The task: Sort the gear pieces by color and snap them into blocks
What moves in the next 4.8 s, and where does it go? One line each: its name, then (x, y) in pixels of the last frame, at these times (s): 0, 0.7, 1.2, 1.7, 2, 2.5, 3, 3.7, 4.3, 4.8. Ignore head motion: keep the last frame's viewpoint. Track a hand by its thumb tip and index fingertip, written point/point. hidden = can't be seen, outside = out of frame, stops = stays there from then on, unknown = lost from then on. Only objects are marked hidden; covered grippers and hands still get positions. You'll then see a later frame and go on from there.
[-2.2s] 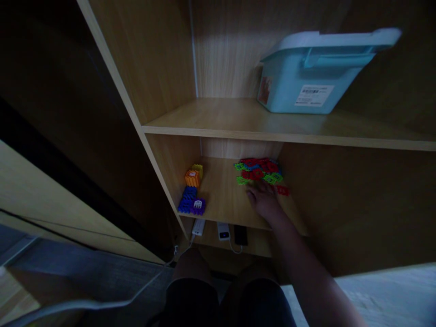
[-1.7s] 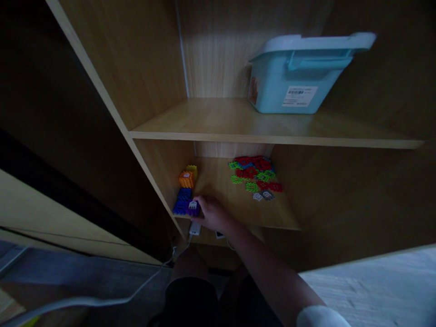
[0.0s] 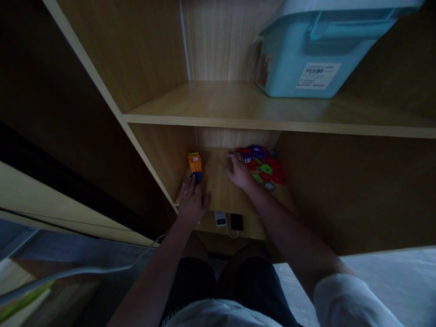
stack of orange gear pieces: (195, 163) (193, 161) (209, 163) (209, 163) (212, 165) (256, 140) (249, 149) stops
stack of blue gear pieces: (197, 177) (192, 183) (199, 182) (200, 182) (209, 178) (222, 169) (220, 167) (211, 169) (213, 170) (223, 165)
left hand: (207, 194)/(202, 182) (201, 202)/(200, 190) (202, 202)/(201, 191) (206, 197)/(200, 181) (216, 186)/(202, 164) (232, 179)/(225, 162) (219, 168)/(216, 162) (196, 169)/(193, 163) (197, 168)/(198, 165) (198, 167)/(199, 165)
right hand: (225, 165)/(225, 157) (192, 172)/(201, 156) (206, 171)/(210, 160) (208, 172)/(214, 160) (211, 174)/(215, 162) (246, 149)/(252, 142) (272, 134)/(270, 130) (208, 179)/(212, 164) (211, 178)/(213, 165) (225, 163)/(226, 161)

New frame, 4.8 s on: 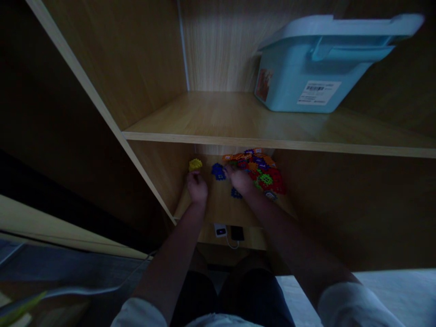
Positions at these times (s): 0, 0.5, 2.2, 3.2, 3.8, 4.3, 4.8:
left hand: (198, 176)/(199, 174) (195, 177)/(194, 173) (207, 176)/(208, 173) (212, 177)/(213, 175) (226, 187)/(228, 187) (229, 190)/(231, 188) (231, 191)/(230, 190)
right hand: (225, 172)/(226, 170) (251, 153)/(256, 151) unknown

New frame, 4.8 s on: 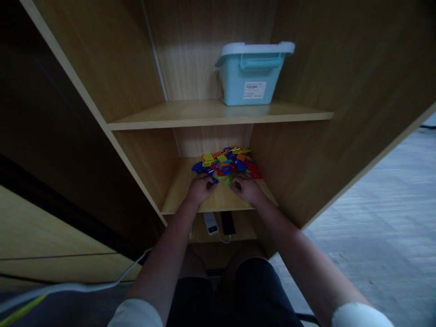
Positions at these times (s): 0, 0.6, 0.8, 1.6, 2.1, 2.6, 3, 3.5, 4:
left hand: (215, 185)/(214, 184) (212, 183)/(213, 181) (215, 185)/(218, 185) (213, 184)/(214, 181) (211, 184)/(215, 183) (197, 181)/(198, 179) (198, 180)/(198, 181) (204, 181)/(206, 182) (211, 184)/(211, 183)
right hand: (231, 186)/(232, 185) (231, 188)/(227, 187) (231, 187)/(228, 184) (231, 185)/(231, 185) (233, 184)/(234, 181) (234, 183)/(235, 180) (234, 183)/(235, 182) (236, 182)/(236, 179) (236, 178)/(238, 175)

